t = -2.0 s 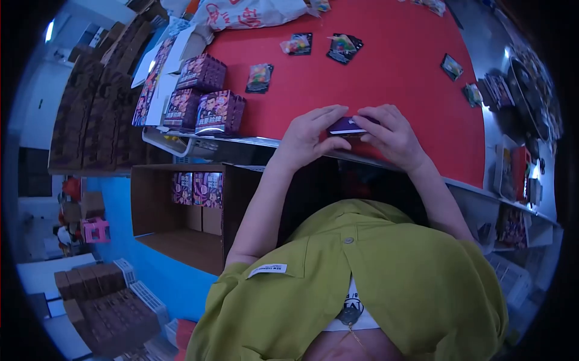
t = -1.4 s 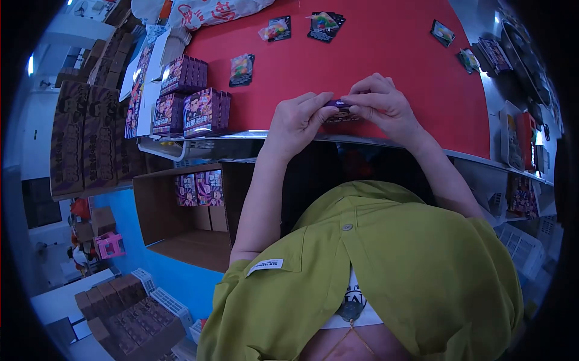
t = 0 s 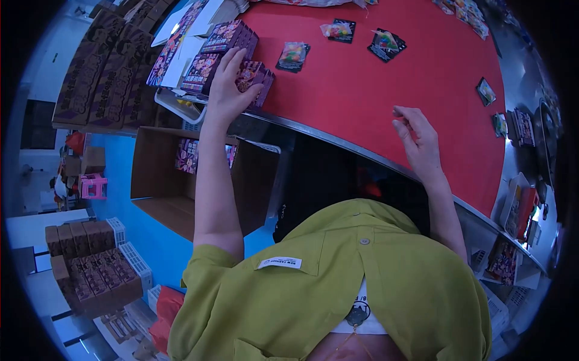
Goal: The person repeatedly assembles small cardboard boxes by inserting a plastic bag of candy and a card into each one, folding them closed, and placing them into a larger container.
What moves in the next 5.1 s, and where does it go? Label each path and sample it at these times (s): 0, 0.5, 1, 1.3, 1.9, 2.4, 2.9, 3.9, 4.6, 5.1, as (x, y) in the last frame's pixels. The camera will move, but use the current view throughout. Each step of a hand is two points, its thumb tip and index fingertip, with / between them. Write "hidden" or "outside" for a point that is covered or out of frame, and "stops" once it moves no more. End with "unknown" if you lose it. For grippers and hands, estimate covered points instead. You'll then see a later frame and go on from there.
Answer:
small purple printed box: hidden hidden hidden hidden (525, 123) (364, 132) (389, 162) (389, 158) (396, 164) (398, 136)
left hand: (258, 83)/(243, 49) (249, 78)/(253, 52) (273, 76)/(273, 56) (336, 123)/(329, 96) (264, 98)/(268, 88) (353, 120)/(387, 110) (389, 156)/(405, 144) (399, 149)/(405, 145) (396, 144)/(401, 149) (376, 132)/(388, 106)
right hand: (398, 123)/(396, 110) (404, 130)/(407, 112) (515, 115)/(524, 121) (515, 126)/(519, 130) (535, 125)/(538, 123) (387, 171)/(385, 157) (398, 120)/(397, 109) (393, 158)/(403, 119) (415, 175)/(413, 153) (402, 148)/(404, 127)

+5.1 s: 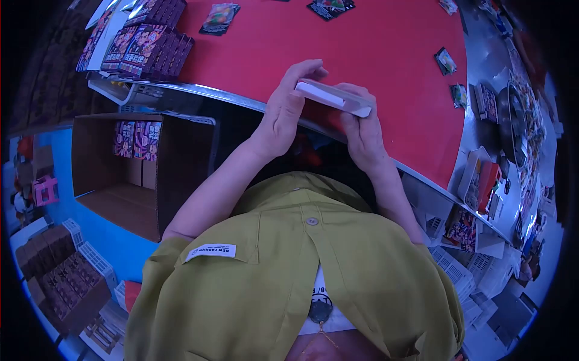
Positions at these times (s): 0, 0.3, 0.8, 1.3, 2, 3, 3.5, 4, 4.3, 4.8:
small purple printed box: (333, 97) (334, 89) (329, 93) (327, 99) (310, 103) (193, 88) (216, 90) (233, 89) (271, 78) (296, 71)
candy bag with black cards: (220, 18) (220, 18) (220, 18) (220, 18) (220, 18) (220, 22) (220, 24) (226, 42) (266, 30) hidden
left hand: (300, 91)/(320, 62) (296, 73)/(323, 63) (316, 96)/(327, 72) (322, 96)/(326, 82) (293, 82)/(292, 58) (191, 86)/(205, 64) (207, 79)/(237, 67) (222, 95)/(258, 71) (259, 88)/(294, 64) (303, 90)/(311, 45)
right hand: (339, 112)/(343, 87) (373, 98)/(347, 77) (351, 98)/(348, 81) (345, 101)/(345, 88) (339, 110)/(336, 102) (214, 37)/outside (204, 36)/(217, 7) (215, 50)/(213, 24) (263, 26)/(263, 11) (307, 72)/(307, 63)

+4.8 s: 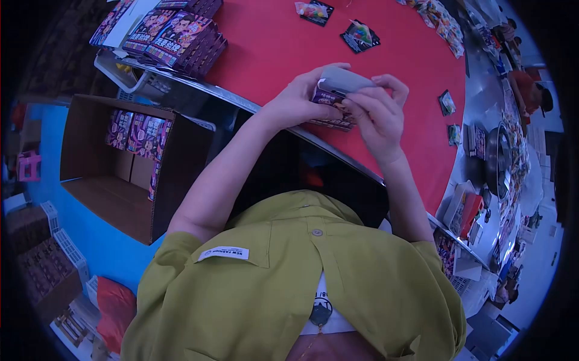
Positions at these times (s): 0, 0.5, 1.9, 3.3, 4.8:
small purple printed box: (337, 101) (340, 112) (340, 120) (236, 75) (246, 72)
small purple printed box: hidden hidden hidden (492, 142) (398, 105)
left hand: (342, 120)/(353, 80) (323, 96)/(339, 93) (324, 124)/(337, 112) (277, 70)/(278, 60) (348, 73)/(385, 88)
right hand: (347, 104)/(350, 97) (348, 118)/(348, 110) (355, 129)/(354, 115) (351, 96)/(350, 89) (354, 150)/(353, 134)

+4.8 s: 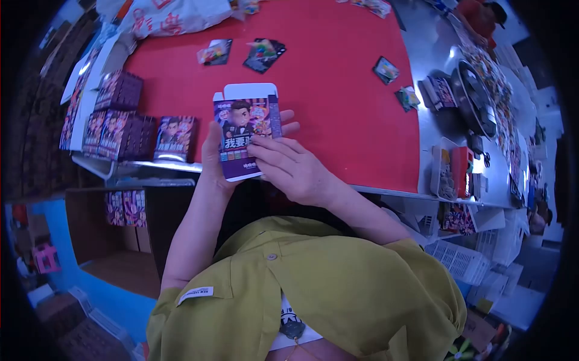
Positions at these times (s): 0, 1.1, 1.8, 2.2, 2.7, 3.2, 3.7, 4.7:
small purple printed box: (247, 132) (277, 169) (266, 143) (249, 153) (249, 155) (247, 158) (208, 143) (210, 128)
black cards: (264, 55) (264, 55) (264, 55) (264, 55) (264, 55) (264, 55) (264, 55) (256, 85)
clear bag of colorful candy: (262, 49) (262, 49) (262, 49) (262, 49) (262, 49) (262, 49) (262, 49) (258, 60)
left hand: (211, 121)/(275, 103) (274, 149)/(287, 151) (243, 132)/(253, 113) (237, 140)/(253, 120) (248, 151)/(247, 133) (242, 153)/(245, 136) (205, 124)/(238, 116) (224, 115)/(236, 104)
right hand: (272, 174)/(261, 162) (293, 195)/(291, 159) (311, 130)/(284, 112) (275, 147)/(271, 127) (272, 152)/(266, 137) (272, 159)/(265, 142) (258, 165)/(245, 150) (254, 72)/(260, 58)

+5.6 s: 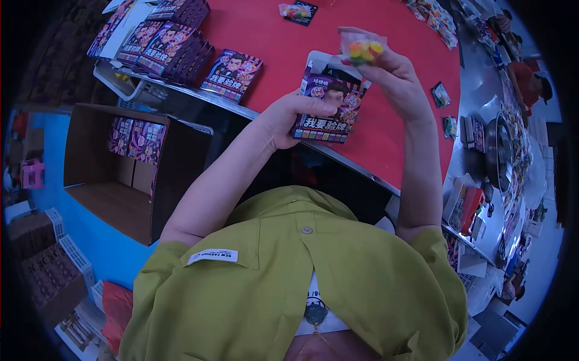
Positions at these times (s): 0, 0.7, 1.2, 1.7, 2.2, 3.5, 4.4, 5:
small purple printed box: (329, 105) (336, 110) (337, 110) (332, 116) (340, 121) (329, 128) (237, 69) (229, 67)
clear bag of colorful candy: (363, 48) (347, 101) hidden hidden hidden hidden hidden hidden
left hand: (334, 109)/(348, 95) (340, 144)/(349, 103) (334, 129)/(344, 81) (313, 95)/(328, 96) (318, 101)/(334, 99) (325, 124)/(328, 118) (249, 90)/(238, 58) (254, 60)/(254, 53)
right hand: (360, 68)/(349, 47) (367, 100)/(353, 88) (340, 126)/(332, 106) (341, 123)/(332, 107) (380, 133)/(374, 95) (346, 135)/(347, 124) (266, 60)/(269, 54) (471, 129)/(477, 130)

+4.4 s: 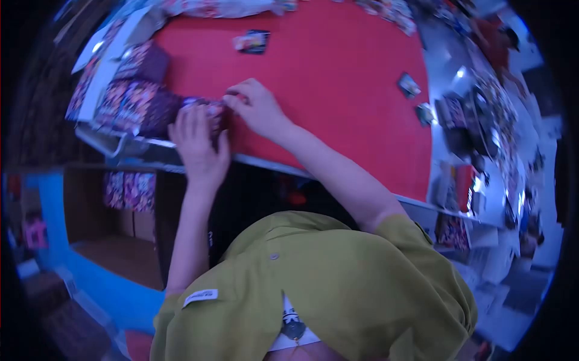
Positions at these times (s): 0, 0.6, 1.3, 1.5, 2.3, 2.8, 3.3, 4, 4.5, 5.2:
small purple printed box: (453, 111) (454, 110) (457, 109) (426, 62) (325, 135) (332, 135) (342, 131) (342, 134) (342, 133) (349, 130)
left hand: (220, 133)/(203, 105) (219, 101)/(218, 94) (241, 93)/(236, 75) (315, 65)/(339, 73) (334, 135)/(339, 127) (340, 126)/(337, 124) (311, 118)/(315, 137) (315, 132)/(330, 124) (326, 142)/(334, 120) (336, 135)/(333, 126)
right hand: (230, 99)/(231, 93) (447, 109)/(453, 107) (450, 106)/(449, 107) (421, 94)/(425, 93) (325, 103)/(327, 89) (344, 96)/(339, 85) (353, 147)/(360, 136) (359, 139)/(345, 125) (349, 141)/(350, 123) (354, 137)/(353, 124)

